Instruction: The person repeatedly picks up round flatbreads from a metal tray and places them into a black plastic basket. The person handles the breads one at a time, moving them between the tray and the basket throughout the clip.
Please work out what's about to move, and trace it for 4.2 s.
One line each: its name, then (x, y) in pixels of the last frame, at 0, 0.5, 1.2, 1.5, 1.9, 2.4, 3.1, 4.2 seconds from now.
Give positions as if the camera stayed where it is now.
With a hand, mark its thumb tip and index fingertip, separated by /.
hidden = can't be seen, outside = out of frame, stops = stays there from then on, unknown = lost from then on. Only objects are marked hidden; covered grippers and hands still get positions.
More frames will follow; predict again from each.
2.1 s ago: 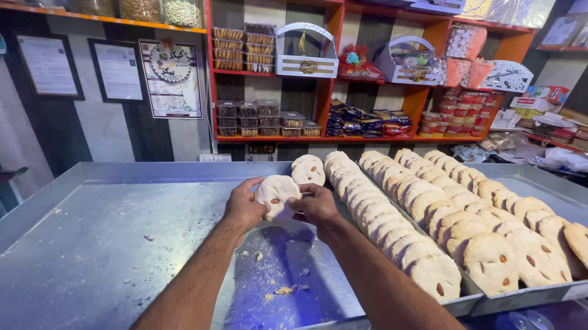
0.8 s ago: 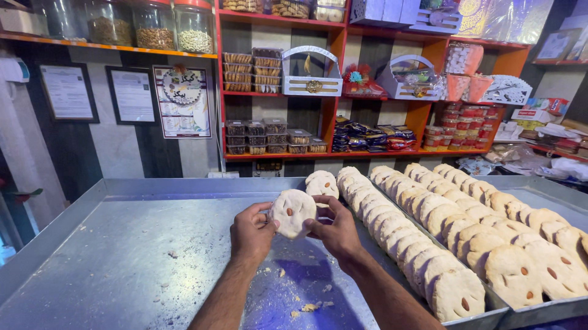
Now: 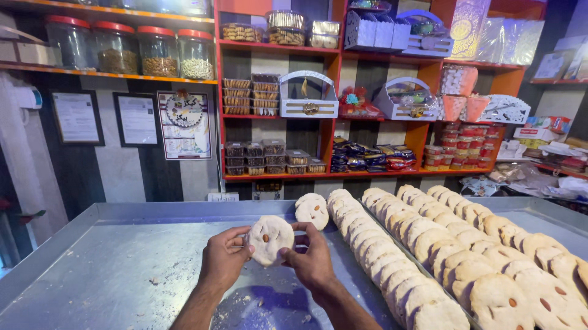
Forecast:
round flatbread with almond: (270, 240) (278, 241) (305, 236) (362, 263) outside hidden hidden hidden
left hand: (254, 248)/(252, 228) (263, 249)/(261, 228) (295, 254)/(291, 222) (348, 278)/(342, 232) outside/(521, 310) unknown
right hand: (283, 252)/(287, 231) (289, 252)/(295, 232) (319, 253)/(332, 229) (377, 281)/(401, 255) outside unknown

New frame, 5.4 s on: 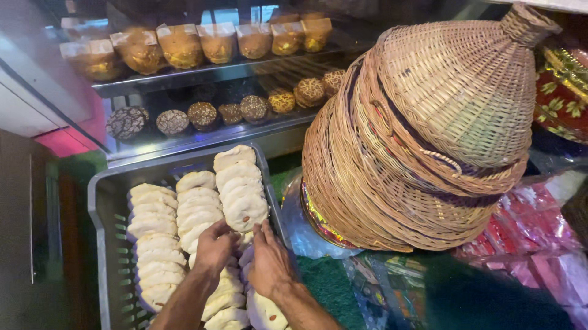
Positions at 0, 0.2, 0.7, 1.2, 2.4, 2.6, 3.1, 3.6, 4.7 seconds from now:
left hand: (237, 237)/(243, 222) (229, 241)/(222, 226) (166, 239)/(156, 215) outside unknown
right hand: (253, 264)/(257, 225) (256, 254)/(254, 222) (217, 242)/(216, 208) outside unknown

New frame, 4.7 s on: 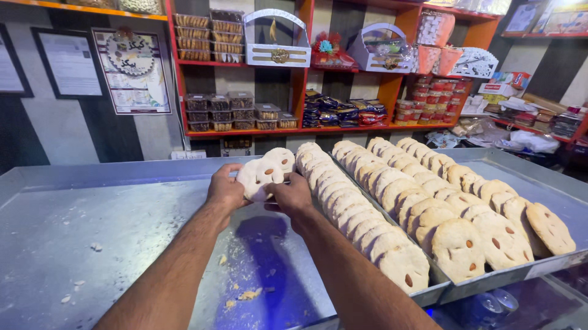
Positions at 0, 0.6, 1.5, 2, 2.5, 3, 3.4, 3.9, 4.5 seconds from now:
round flatbread with almond: (260, 179) (243, 198) (237, 191) (246, 187) (254, 192) (296, 215) (461, 275) outside hidden
left hand: (241, 182)/(242, 166) (241, 211)/(230, 179) (232, 208)/(220, 175) (233, 199)/(227, 176) (241, 201)/(238, 173) (291, 226)/(283, 178) (433, 275)/(425, 210) outside unknown
right hand: (263, 191)/(274, 180) (250, 205)/(267, 182) (250, 199)/(263, 186) (258, 197)/(271, 181) (272, 202)/(284, 188) (317, 220)/(330, 208) (482, 287)/(485, 270) outside unknown

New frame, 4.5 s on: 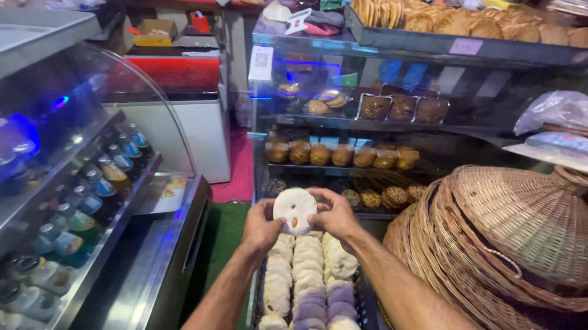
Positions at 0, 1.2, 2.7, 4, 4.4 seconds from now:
round flatbread with almond: (295, 211) (346, 266) (339, 269) hidden hidden
left hand: (290, 218)/(284, 202) (340, 292)/(331, 277) (306, 273)/(300, 257) outside unknown
right hand: (304, 222)/(305, 191) (357, 266)/(355, 257) (342, 253)/(339, 239) outside outside

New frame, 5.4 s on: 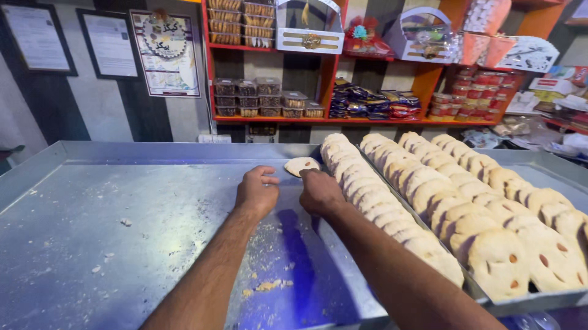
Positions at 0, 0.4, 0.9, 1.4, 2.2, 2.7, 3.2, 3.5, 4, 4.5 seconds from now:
round flatbread with almond: (301, 166) (300, 166) (289, 200) (297, 200) (283, 181) (274, 180) (272, 181) (292, 176) (382, 198) outside
left hand: (274, 192)/(275, 173) (259, 195)/(260, 175) (274, 206)/(270, 191) (283, 209)/(278, 195) (281, 202)/(265, 165) (265, 198)/(255, 161) (264, 199)/(251, 161) (285, 196)/(271, 155) (367, 218)/(360, 163) outside
right hand: (309, 190)/(301, 179) (293, 187)/(290, 178) (301, 194)/(307, 183) (300, 204)/(309, 182) (290, 190)/(302, 161) (286, 193)/(293, 168) (284, 193)/(290, 163) (303, 189)/(310, 156) (400, 222)/(419, 173) outside

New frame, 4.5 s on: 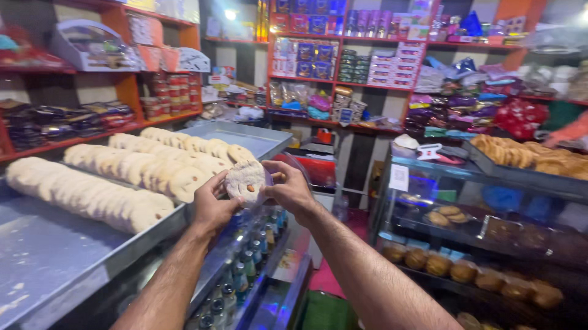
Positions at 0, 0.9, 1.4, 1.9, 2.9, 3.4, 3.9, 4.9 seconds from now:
round flatbread with almond: (247, 182) (433, 269) outside outside outside outside hidden hidden
left hand: (245, 199)/(227, 170) (426, 283)/(413, 253) outside outside outside outside outside (241, 215)/(239, 200)
right hand: (258, 191)/(262, 164) (446, 275)/(445, 255) outside outside outside outside outside (294, 216)/(287, 200)

